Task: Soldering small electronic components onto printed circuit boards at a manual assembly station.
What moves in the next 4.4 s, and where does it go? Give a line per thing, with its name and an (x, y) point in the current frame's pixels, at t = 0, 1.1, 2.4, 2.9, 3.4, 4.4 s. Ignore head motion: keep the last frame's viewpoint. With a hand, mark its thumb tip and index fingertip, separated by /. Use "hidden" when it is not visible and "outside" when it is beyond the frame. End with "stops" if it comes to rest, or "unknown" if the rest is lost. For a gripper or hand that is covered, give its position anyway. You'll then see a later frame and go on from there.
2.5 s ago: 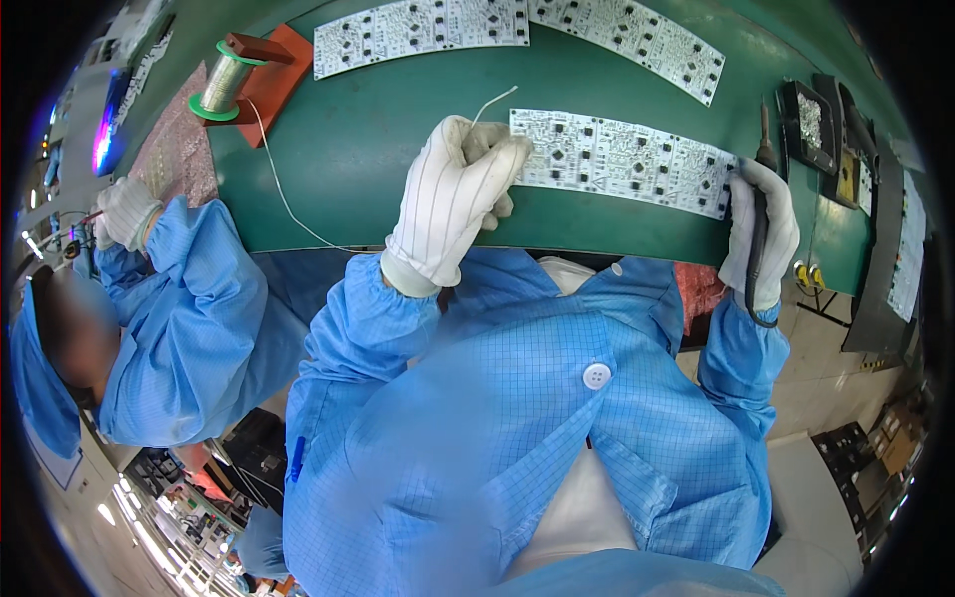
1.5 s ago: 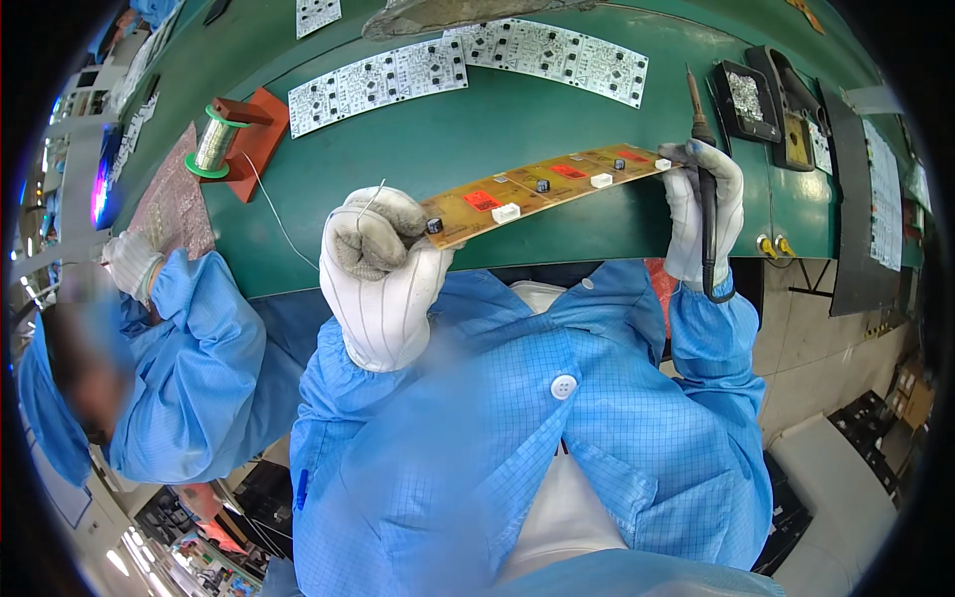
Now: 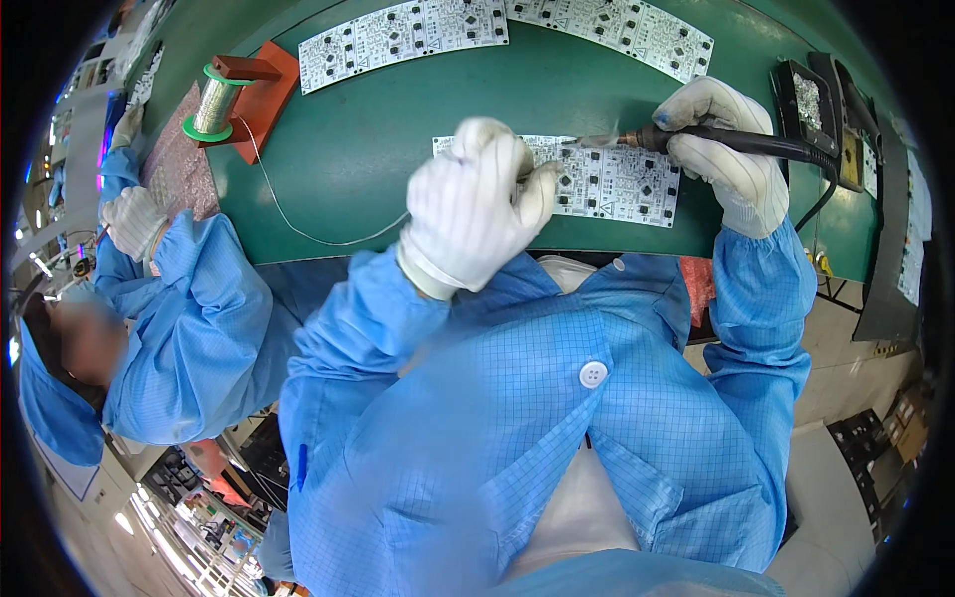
soldering iron with black handle: (709, 140) (718, 160) (794, 173) (797, 172) (800, 164) (747, 179)
strand of solder wire: (321, 242) (256, 145) (361, 110) (341, 165) (278, 251) (345, 220)
white and amber circuit board panel: (560, 178) (554, 184) outside outside hidden hidden
white and amber circuit board panel: (403, 33) (403, 33) (403, 33) (403, 33) (486, 178) (556, 160)
left hand: (540, 170)/(513, 165) (554, 190)/(544, 141) outside outside (482, 208)/(467, 145) (550, 220)/(559, 211)
right hand: (675, 145)/(670, 125) (704, 188)/(692, 153) (785, 159)/(791, 147) (792, 164)/(795, 150) (791, 160)/(802, 148) (726, 172)/(742, 155)

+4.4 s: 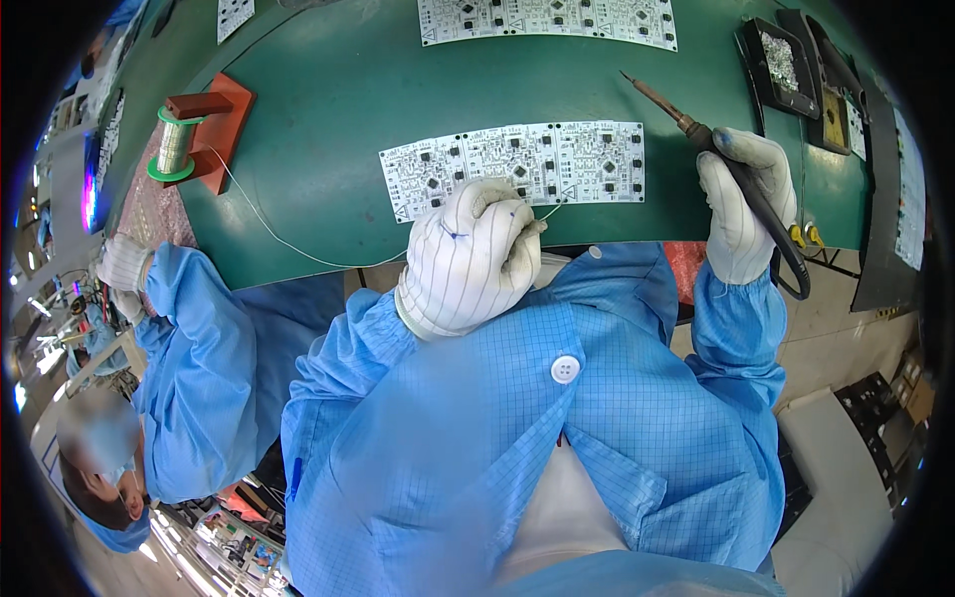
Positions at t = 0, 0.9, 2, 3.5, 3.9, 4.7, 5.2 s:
soldering iron with black handle: (727, 161) (724, 178) (617, 283) (767, 158) (773, 158) (765, 153) (754, 153)
strand of solder wire: (306, 254) (290, 275) (289, 288) (278, 290) (273, 285) (246, 256) (241, 255)
white and amber circuit board panel: (512, 164) (512, 164) (515, 167) (576, 161) (576, 161) (562, 126) (545, 127)
left hand: (516, 225)/(523, 216) (484, 239)/(482, 233) (463, 242)/(464, 236) (440, 229)/(442, 225) (440, 210)/(424, 204) (396, 151)/(368, 143) (381, 170)/(365, 146)
right hand: (704, 155)/(719, 136) (711, 178)/(726, 159) (594, 280)/(600, 266) (755, 151)/(773, 138) (748, 137)/(760, 115) (727, 143)/(757, 118) (716, 136)/(742, 110)

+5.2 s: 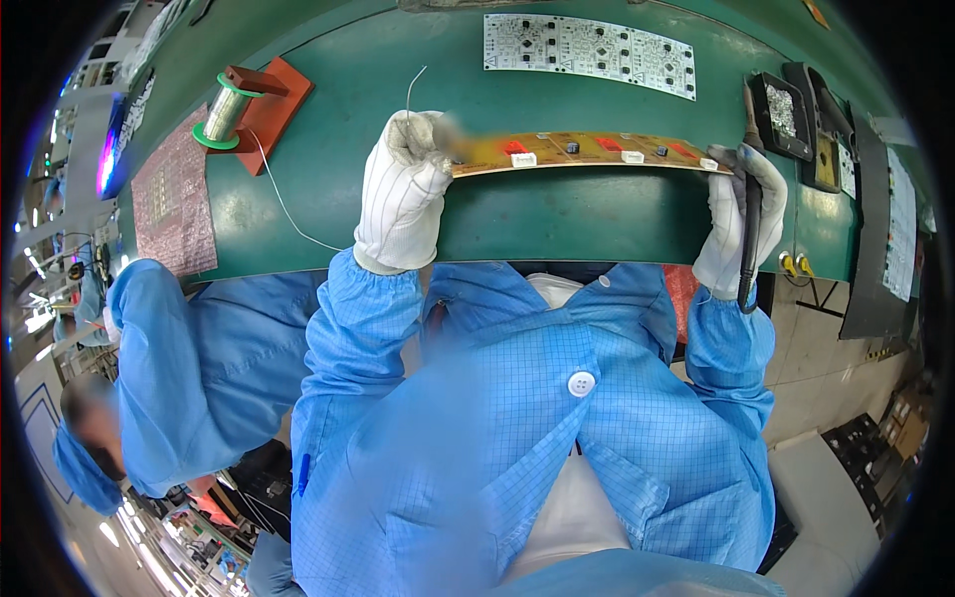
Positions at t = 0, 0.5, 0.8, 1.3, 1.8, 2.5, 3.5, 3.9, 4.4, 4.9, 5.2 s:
soldering iron with black handle: (752, 187) (746, 180) (750, 189) (725, 189) (700, 159) (698, 152) (716, 180) (825, 199) (714, 195) (709, 187) (730, 195)
strand of solder wire: (291, 221) (321, 184) (304, 192) (294, 251) (322, 233) (293, 202) (278, 153) stops
white and amber circuit board panel: (585, 151) (609, 188) (592, 169) (565, 195) (563, 197) (558, 196) (562, 201) (565, 201) (554, 197) (559, 201) (567, 202)
left hand: (446, 165)/(423, 146) (511, 254)/(434, 186) (469, 169)/(432, 171) (480, 174)/(463, 173) (544, 192)/(534, 191) (553, 186)/(518, 143) (561, 198)/(558, 163) (562, 200)/(559, 163) (552, 195)/(546, 158) (557, 198)/(554, 157) (565, 201)/(559, 162)
right hand: (721, 173)/(744, 150) (714, 169)/(734, 143) (718, 182)/(737, 157) (701, 181)/(711, 157) (673, 156)/(670, 149) (674, 155)/(664, 144) (701, 194)/(691, 173) (812, 188)/(820, 179) (700, 207)/(696, 187) (681, 203)/(676, 174) (716, 201)/(708, 169)

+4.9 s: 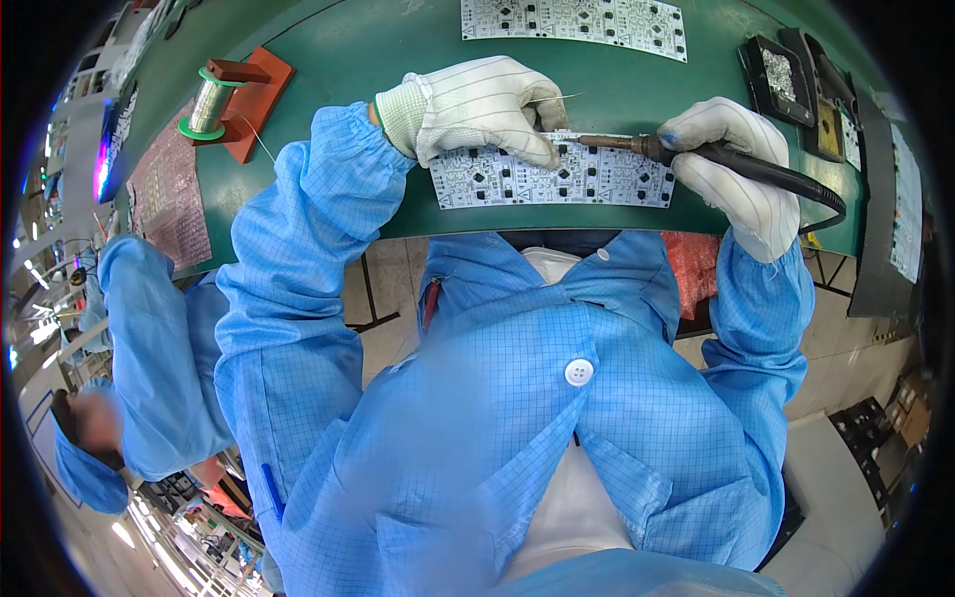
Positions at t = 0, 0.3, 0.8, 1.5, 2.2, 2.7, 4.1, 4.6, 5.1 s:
soldering iron with black handle: (709, 154) (732, 162) (754, 176) (773, 176) (802, 177) (794, 175) (708, 141) (711, 149) (673, 236)
strand of solder wire: (261, 145) (263, 145) (315, 182) (268, 228) (312, 111) (254, 135) (294, 230) (310, 220) (314, 220)
white and amber circuit board panel: (552, 172) (560, 172) (608, 161) (600, 150) outside hidden hidden hidden hidden
white and amber circuit board panel: (575, 19) (575, 19) (575, 19) (575, 19) (575, 19) (575, 19) (497, 137) stops
left hand: (550, 168)/(546, 127) (558, 171)/(551, 131) (561, 184)/(599, 167) (465, 172)/(463, 153) outside outside (526, 192)/(520, 158) (522, 196)/(521, 186) (536, 188)/(533, 180)
right hand: (680, 170)/(673, 140) (717, 168)/(708, 134) (739, 178)/(744, 153) (752, 167)/(759, 140) (797, 160)/(806, 151) (786, 164)/(799, 156) (688, 136)/(707, 118) (699, 146)/(712, 127) (651, 233)/(666, 214)

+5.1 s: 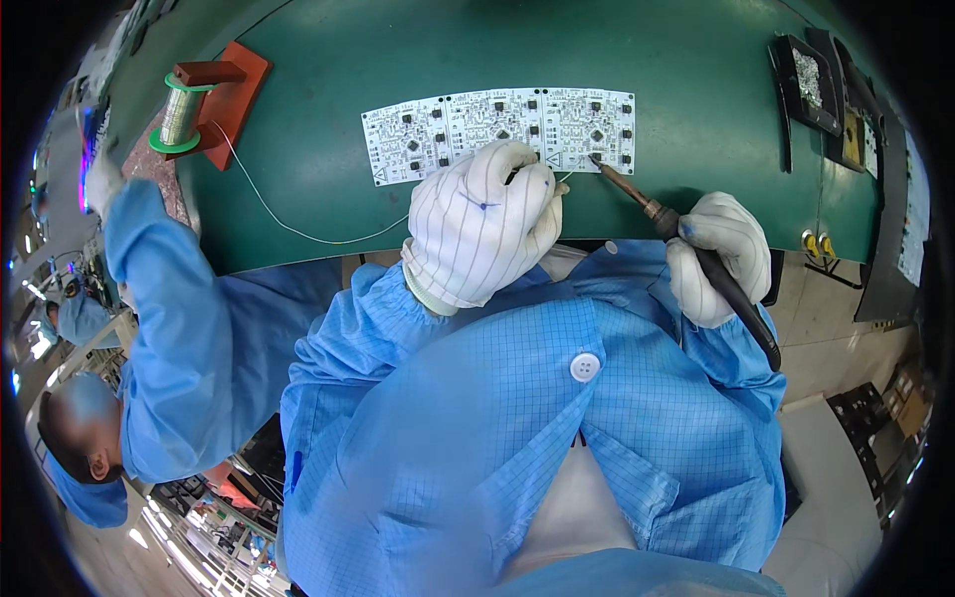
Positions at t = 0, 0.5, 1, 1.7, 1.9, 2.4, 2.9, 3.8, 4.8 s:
soldering iron with black handle: (692, 246) (691, 243) (840, 164) (759, 147) (757, 144) (757, 146) (762, 145) (758, 137) (780, 135)
strand of solder wire: (298, 233) (299, 237) (293, 245) (263, 251) (262, 250) (260, 260) (374, 181) (257, 263) (256, 230)
white and amber circuit board panel: (498, 128) (498, 131) (558, 122) (570, 122) (583, 121) stops
left hand: (542, 187)/(540, 180) (535, 189)/(530, 183) (521, 181)/(514, 174) (455, 157)/(445, 151) (463, 157)/(453, 152) (443, 205)/(436, 197) (629, 248)/(617, 235) (419, 199)/(410, 189) (445, 182)/(387, 198)
right hand: (668, 240)/(687, 223) (671, 237)/(689, 221) (833, 166)/(845, 165) (751, 150)/(766, 132) (750, 150)/(763, 132) (749, 148)/(764, 131) (747, 141)/(765, 127) (743, 127)/(753, 101) (734, 123)/(769, 96)

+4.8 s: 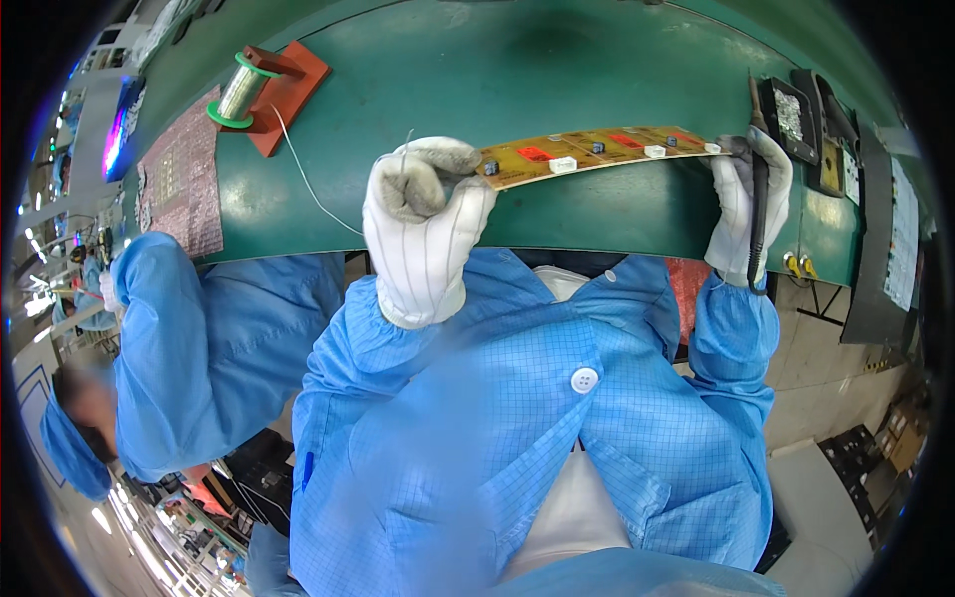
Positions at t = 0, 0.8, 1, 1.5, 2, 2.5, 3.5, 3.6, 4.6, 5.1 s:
soldering iron with black handle: (760, 164) (752, 162) (751, 162) (781, 188) (763, 182) (800, 222) (782, 4) outside (851, 90) (748, 210)
strand of solder wire: (313, 197) (325, 199) (326, 197) (319, 192) (309, 201) (242, 137) (277, 128) (274, 128) (285, 133) (295, 201)
white and amber circuit board panel: (594, 149) (631, 187) (643, 188) (616, 132) (600, 150) (370, 140) hidden hidden hidden hidden
white and amber circuit board panel: hidden hidden hidden hidden hidden hidden hidden hidden (775, 24) (544, 113)
left hand: (481, 184)/(433, 189) (560, 260)/(508, 277) (578, 263)/(530, 285) (515, 170)/(468, 166) (501, 171)/(478, 150) (260, 167)/(258, 176) outside outside outside (506, 122)/(470, 116)
right hand: (720, 156)/(750, 132) (717, 154)/(740, 126) (715, 152)/(739, 124) (737, 166)/(783, 153) (722, 173)/(761, 157) (788, 188)/(804, 181) outside outside unknown

